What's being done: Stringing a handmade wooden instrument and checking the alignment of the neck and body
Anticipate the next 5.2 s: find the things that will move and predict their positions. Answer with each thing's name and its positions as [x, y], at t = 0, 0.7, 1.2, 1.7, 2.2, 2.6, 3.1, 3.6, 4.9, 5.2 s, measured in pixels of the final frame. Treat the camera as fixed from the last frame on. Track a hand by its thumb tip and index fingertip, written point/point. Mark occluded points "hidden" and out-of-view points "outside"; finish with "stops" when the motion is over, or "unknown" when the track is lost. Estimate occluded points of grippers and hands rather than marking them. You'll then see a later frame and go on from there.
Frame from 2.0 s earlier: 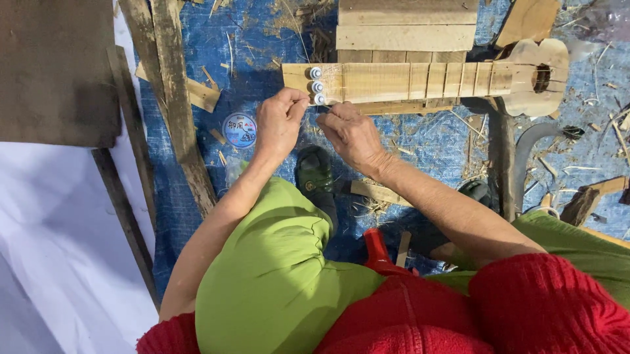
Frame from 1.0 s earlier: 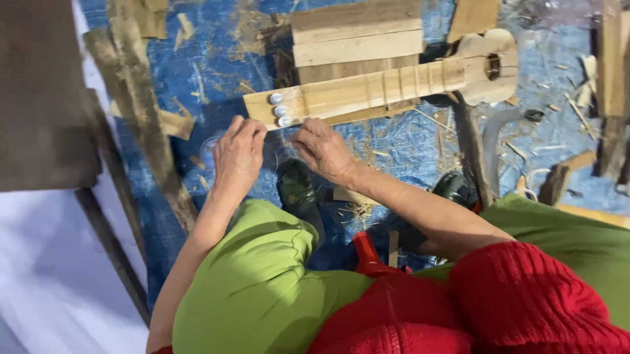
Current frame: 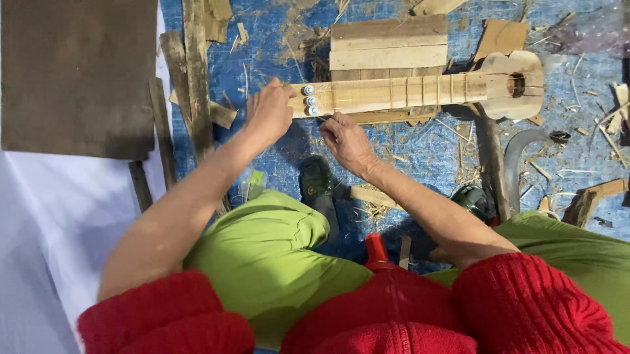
thin clear string: [317, 119] [311, 121] [306, 124] [318, 95] [316, 98] [317, 98] [322, 107] [335, 103] [305, 111] [309, 115]
left hand: [289, 110]/[295, 100] [302, 111]/[301, 116] [305, 117]/[307, 118] [308, 116]/[305, 127] [308, 117]/[305, 126] [307, 117]/[303, 126] [308, 117]/[308, 123] [307, 118]/[308, 117] [298, 111]/[302, 112] [300, 111]/[302, 107]
right hand: [322, 133]/[320, 129] [319, 135]/[319, 133] [302, 141]/[309, 144] [329, 85]/[326, 80] [326, 81]/[326, 78] [328, 77]/[329, 74] [338, 97]/[337, 92] [367, 93]/[370, 93] [377, 64]/[380, 37] [315, 112]/[313, 129]

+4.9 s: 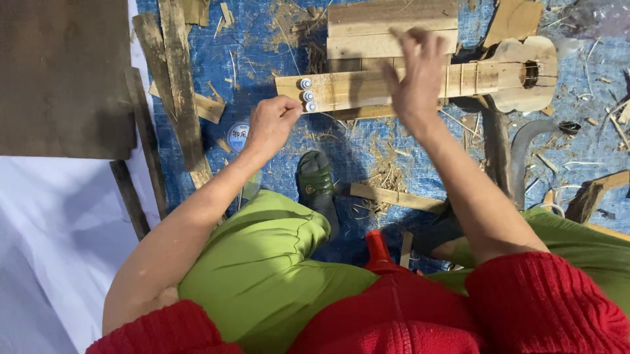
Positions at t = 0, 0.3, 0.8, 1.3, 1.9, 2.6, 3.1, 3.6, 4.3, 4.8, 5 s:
thin clear string: [305, 110] [309, 115] [309, 121] [315, 123] [311, 117] [296, 109] [296, 107] [299, 106] stops
left hand: [297, 110]/[302, 111] [299, 110]/[302, 105] [300, 108]/[302, 108] [295, 106]/[302, 101] [289, 103]/[291, 104] [297, 115]/[297, 117] [294, 109]/[289, 114] [289, 109]/[291, 107] [300, 110]/[298, 111] [296, 110]/[294, 114] [297, 114]/[297, 120]
right hand: [386, 56]/[393, 26] [317, 114]/[315, 131] [315, 133]/[313, 130] [323, 132]/[322, 131] [321, 132]/[319, 130] [293, 106]/[295, 100] [295, 102]/[304, 93] [294, 102]/[303, 93] [307, 111]/[307, 105] [298, 93]/[305, 85] [289, 97]/[300, 69]

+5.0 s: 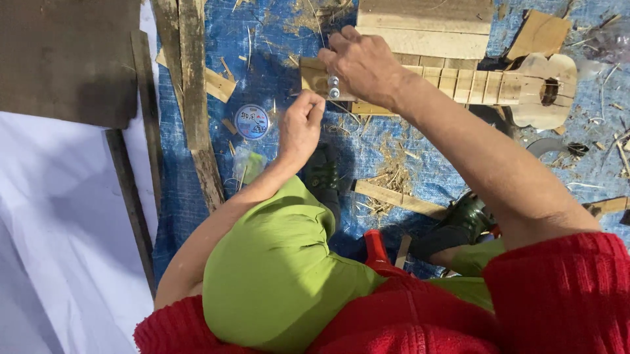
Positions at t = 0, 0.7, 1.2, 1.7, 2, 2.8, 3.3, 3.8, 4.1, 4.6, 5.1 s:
handmade wooden guitar: [446, 85] [448, 83] [452, 82] [465, 81] stops
thin clear string: [326, 97] [331, 98] [328, 96] [373, 86] [388, 87] [381, 76] [363, 44] [348, 23] [346, 20] [331, 37] [331, 36]
left hand: [322, 103]/[322, 109] [325, 110]/[334, 102] [327, 106]/[329, 111] [293, 129]/[285, 109] [311, 70]/[292, 53] [318, 50]/[319, 42] [325, 46]/[327, 42] [331, 48]/[330, 46] [331, 50]/[331, 46] [331, 50]/[328, 51] [331, 53]/[327, 51]
right hand: [316, 83]/[331, 55] [325, 56]/[317, 50] [312, 43]/[309, 42] [425, 87]/[422, 83] [393, 104]/[396, 91] [380, 82]/[383, 84] [389, 40]/[392, 45] outside outside [320, 26]/[322, 25] [321, 22]/[321, 28]

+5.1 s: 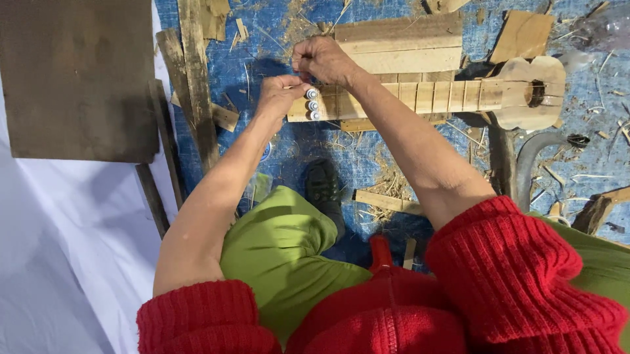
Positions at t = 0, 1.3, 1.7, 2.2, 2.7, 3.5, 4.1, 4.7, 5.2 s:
thin clear string: [301, 79] [310, 81] [285, 54] stops
left hand: [310, 86]/[306, 85] [313, 82]/[311, 80] [301, 69]/[306, 73] [309, 95]/[311, 101] [298, 106]/[309, 121] [293, 138]/[292, 136] [289, 136]/[292, 137] [295, 144]/[295, 145] [318, 139]/[318, 139]
right hand: [295, 64]/[294, 70] [394, 104]/[393, 99] [436, 107]/[440, 91] [533, 144]/[542, 145] [521, 125]/[530, 123] [401, 190]/[406, 185] outside [525, 217]/[540, 210] [553, 268]/[558, 264]

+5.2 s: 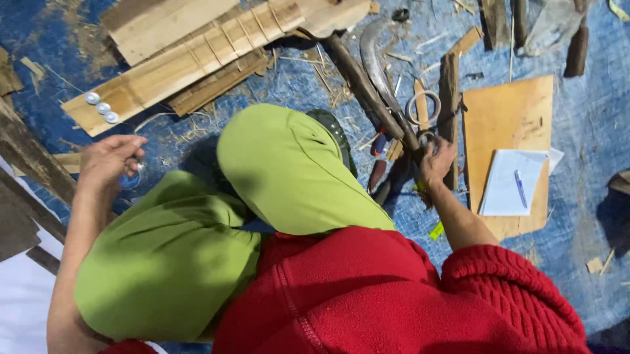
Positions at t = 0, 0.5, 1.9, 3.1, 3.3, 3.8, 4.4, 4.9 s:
thin clear string: [64, 79] [64, 79] [64, 79] [64, 79] [64, 79] [103, 105] [143, 132] [137, 135]
long dark knife: [392, 182] [392, 182] [392, 182] [402, 166] [384, 141] [345, 117] [144, 149] [131, 165]
curved sickle: [371, 54] [379, 65] [396, 93] [361, 33] stops
left hand: [140, 140]/[144, 140] [127, 174]/[130, 175] [133, 174]/[134, 173] [141, 170]/[103, 155] [139, 154]/[95, 136] [131, 150]/[132, 149] [123, 157]/[127, 157] [114, 159]/[116, 158]
right hand: [431, 143]/[435, 137] [406, 160]/[405, 156] [433, 151]/[443, 139] [404, 192]/[406, 172] [384, 138]/[383, 121] [355, 98]/[351, 85] [174, 144]/[169, 127] [154, 159]/[151, 151]

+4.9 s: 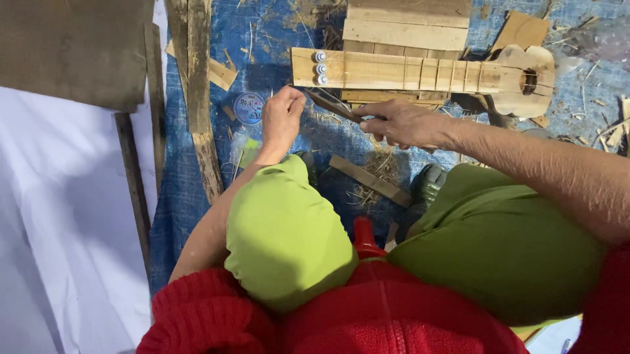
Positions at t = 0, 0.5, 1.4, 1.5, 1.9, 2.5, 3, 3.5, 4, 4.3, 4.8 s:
long dark knife: [354, 117] [357, 114] [353, 113] [352, 112] [350, 111] [352, 113] [352, 115] [346, 118] [341, 129] [347, 131] [361, 149]
left hand: [303, 99]/[305, 99] [300, 100]/[303, 100] [303, 101]/[307, 102] [305, 102]/[309, 104] [299, 101]/[306, 106] [288, 96]/[294, 97] [291, 95]/[296, 90] [300, 92]/[305, 90] [297, 96]/[303, 92] [298, 98]/[304, 94] [293, 91]/[297, 89]
right hand: [363, 124]/[354, 115] [364, 119]/[356, 111] [359, 118]/[349, 113] [358, 119]/[348, 112] [356, 116]/[346, 110] [361, 118]/[350, 112] [359, 122]/[349, 114] [352, 128]/[344, 123] [345, 140]/[338, 128] [349, 142]/[341, 128] [373, 165]/[364, 159]

